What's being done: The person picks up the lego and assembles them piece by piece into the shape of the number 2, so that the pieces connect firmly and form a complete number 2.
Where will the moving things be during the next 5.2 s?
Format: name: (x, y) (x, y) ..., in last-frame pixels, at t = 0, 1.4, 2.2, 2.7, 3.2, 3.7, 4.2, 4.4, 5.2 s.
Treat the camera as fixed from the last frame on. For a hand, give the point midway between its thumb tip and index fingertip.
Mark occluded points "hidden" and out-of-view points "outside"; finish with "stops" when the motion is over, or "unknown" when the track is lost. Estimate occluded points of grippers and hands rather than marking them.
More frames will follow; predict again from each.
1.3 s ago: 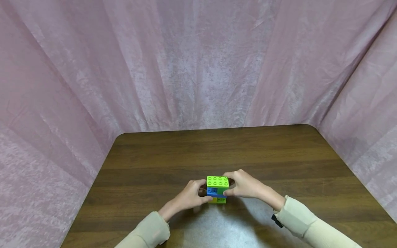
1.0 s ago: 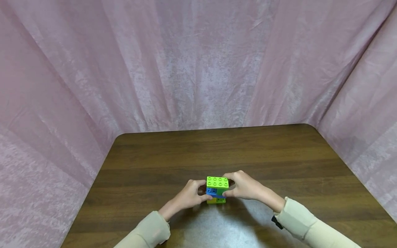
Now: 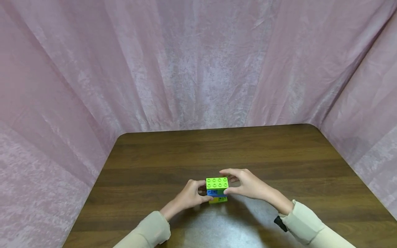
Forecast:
right hand: (219, 183) (219, 184) (220, 187) (219, 186) (217, 190) (217, 191) stops

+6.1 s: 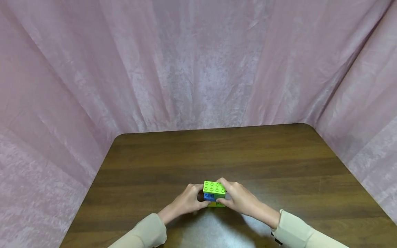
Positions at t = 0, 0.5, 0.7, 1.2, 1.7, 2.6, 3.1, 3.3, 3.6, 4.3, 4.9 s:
lime, green and blue lego stack: (214, 191) (216, 191) (216, 191) (216, 190) (215, 184) (216, 168) (216, 167) (216, 167) (217, 165) (217, 162) (218, 162)
yellow and lime lego base: (215, 205) (216, 204) (216, 204) (216, 203) (216, 197) (216, 180) (216, 180) (216, 179) (217, 178) (217, 174) (217, 175)
left hand: (209, 195) (209, 196) (209, 196) (209, 196) (208, 190) (210, 174) (211, 172) (211, 172) (212, 169) stops
right hand: (214, 193) (215, 192) (214, 192) (215, 190) (215, 184) (216, 168) (215, 168) (216, 168) (216, 165) (217, 162) (217, 162)

